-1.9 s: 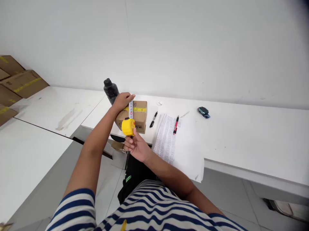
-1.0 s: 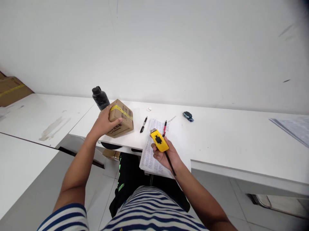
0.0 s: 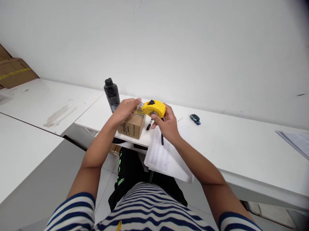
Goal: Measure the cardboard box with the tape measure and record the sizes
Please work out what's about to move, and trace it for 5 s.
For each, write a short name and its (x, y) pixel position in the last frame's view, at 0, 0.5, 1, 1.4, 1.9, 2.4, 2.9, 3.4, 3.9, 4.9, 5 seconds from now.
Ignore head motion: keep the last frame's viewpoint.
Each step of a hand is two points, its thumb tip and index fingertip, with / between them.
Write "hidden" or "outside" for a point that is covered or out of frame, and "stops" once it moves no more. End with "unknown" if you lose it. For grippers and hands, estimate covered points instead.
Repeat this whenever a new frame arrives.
yellow tape measure: (154, 108) (154, 112) (165, 124) (166, 141) (165, 127) (163, 125) (164, 126) stops
red and black pen: (175, 127) (175, 127) (175, 127) (175, 127) (173, 128) (189, 128) (188, 126) (188, 126) (189, 126) (190, 125) (191, 128)
left hand: (139, 97)/(133, 107) (126, 104)/(126, 111) (131, 108)/(126, 115) (175, 154)/(174, 136) (171, 128)/(168, 128) (168, 126)/(165, 125) (169, 128)/(166, 126) (170, 128)/(166, 126) (170, 129)/(166, 127) stops
right hand: (152, 117)/(158, 105) (154, 118)/(154, 105) (162, 132)/(164, 118) (167, 149)/(170, 133) (177, 124)/(172, 119) (180, 120)/(175, 126) (176, 123)/(178, 130) (176, 123)/(178, 130) (177, 123)/(180, 130) (179, 123)/(180, 130) (180, 123)/(179, 127)

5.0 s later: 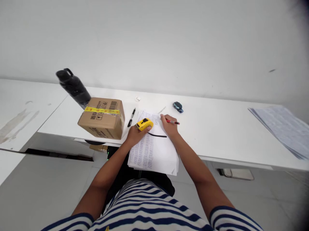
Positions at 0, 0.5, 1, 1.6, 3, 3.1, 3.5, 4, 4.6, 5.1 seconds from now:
yellow tape measure: (145, 124) (141, 140) (134, 137) (131, 120) (131, 125) (133, 122) (91, 109) (81, 114) (130, 119) (76, 111)
small cardboard box with yellow tape: (102, 118) (102, 118) (102, 118) (102, 118) (102, 126) (99, 123) (103, 129) (112, 131) (110, 128) (108, 131)
red and black pen: (171, 121) (138, 127) stops
left hand: (150, 128)/(148, 125) (142, 150)/(141, 138) (73, 125)/(69, 131) (90, 110)/(89, 117) (109, 131)/(109, 112) (100, 133)/(96, 108) (75, 132)/(81, 122) (86, 128)/(82, 118) (86, 128)/(87, 119) (85, 127)/(78, 120)
right hand: (161, 116)/(161, 121) (142, 153)/(140, 131) (136, 144)/(134, 129) (132, 127)/(130, 111) (130, 133)/(135, 118) (129, 130)/(136, 114) (85, 116)/(89, 97) (82, 122)/(73, 104) (128, 128)/(132, 110) (77, 119)/(68, 103)

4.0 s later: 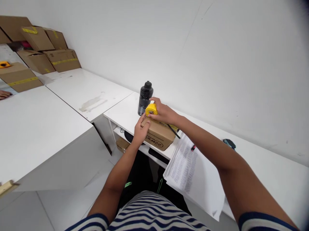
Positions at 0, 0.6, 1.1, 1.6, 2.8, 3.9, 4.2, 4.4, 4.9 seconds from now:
yellow tape measure: (152, 110) (192, 130) (150, 107) (187, 139) (195, 150) stops
small cardboard box with yellow tape: (160, 133) (159, 129) (157, 132) (159, 122) stops
red and black pen: (193, 148) (193, 148) (193, 148) (193, 148) (222, 149) (224, 149) (225, 150) stops
left hand: (149, 121)/(146, 113) (148, 121)/(149, 115) (149, 120)/(141, 112) (181, 157)/(164, 136) (202, 159)/(193, 149) stops
right hand: (150, 116)/(150, 100) (187, 136)/(194, 123) (148, 112)/(147, 98) (181, 147)/(186, 123) (209, 140)/(208, 147) (210, 142)/(208, 148) (211, 142)/(209, 149) stops

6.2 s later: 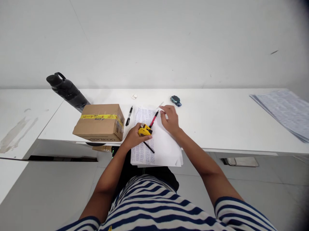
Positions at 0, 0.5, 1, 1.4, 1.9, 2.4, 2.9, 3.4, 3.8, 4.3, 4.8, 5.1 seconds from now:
yellow tape measure: (145, 130) (145, 131) (146, 131) (144, 130) (144, 134) (109, 151) (130, 118) (127, 126) (140, 145) (134, 131) (92, 106) (94, 104)
left hand: (152, 137)/(145, 130) (152, 138)/(145, 131) (151, 137)/(145, 130) (150, 135)/(143, 124) (145, 135)/(141, 125) (98, 149)/(96, 149) (78, 119)/(77, 125) (72, 123)/(70, 132) (132, 148)/(129, 154) (111, 152)/(109, 165) (97, 143)/(104, 153) (94, 140)/(100, 149)

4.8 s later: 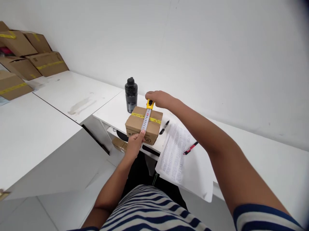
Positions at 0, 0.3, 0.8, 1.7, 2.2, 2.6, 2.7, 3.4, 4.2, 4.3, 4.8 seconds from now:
yellow tape measure: (150, 103) (153, 103) (177, 152) (150, 104) (150, 110) (171, 117) (173, 117) (182, 121) (144, 104) (148, 103) (182, 132)
small cardboard box with yellow tape: (144, 125) (144, 125) (144, 125) (150, 127) (151, 129) (152, 124) (153, 124) (155, 123) (155, 125) (156, 125) (161, 114)
left hand: (144, 131)/(143, 142) (143, 128)/(143, 137) (169, 151)/(159, 157) (141, 116)/(138, 110) (140, 117)/(140, 112) (140, 117)/(140, 112) (140, 117)/(140, 112) (140, 116)/(140, 111) (138, 115)/(135, 106) (138, 115)/(134, 106) (141, 108)/(144, 105)
right hand: (157, 101)/(148, 102) (160, 100)/(151, 99) (180, 154)/(180, 145) (148, 109)/(150, 98) (150, 114)/(148, 107) (171, 123)/(169, 116) (172, 123)/(170, 117) (182, 127)/(178, 119) (143, 107)/(143, 98) (151, 109)/(148, 99) (185, 135)/(182, 127)

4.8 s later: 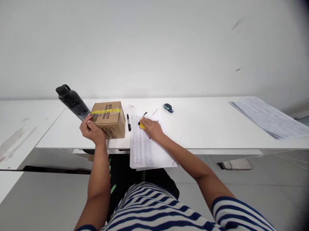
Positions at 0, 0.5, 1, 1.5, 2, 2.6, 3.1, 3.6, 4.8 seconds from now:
small cardboard box with yellow tape: (109, 119) (111, 109) stops
red and black pen: (154, 134) (154, 134) (154, 134) (154, 134) (156, 129) (163, 122) stops
blue smartwatch: (168, 108) (168, 108) (161, 110) (129, 135) (119, 136) (123, 134) (123, 132) (123, 133) (129, 134)
left hand: (89, 121)/(92, 116) (143, 129)/(139, 122) (143, 129)/(138, 121) (133, 136)/(127, 129) (124, 137)/(116, 131) (124, 137)/(116, 132) (125, 136)/(122, 132) (124, 137)/(122, 135) (129, 140)/(126, 129)
right hand: (145, 126)/(141, 120) (161, 113)/(159, 109) (157, 112)/(161, 109) (146, 132)/(144, 127) (158, 126)/(156, 124) (151, 120)/(157, 126) stops

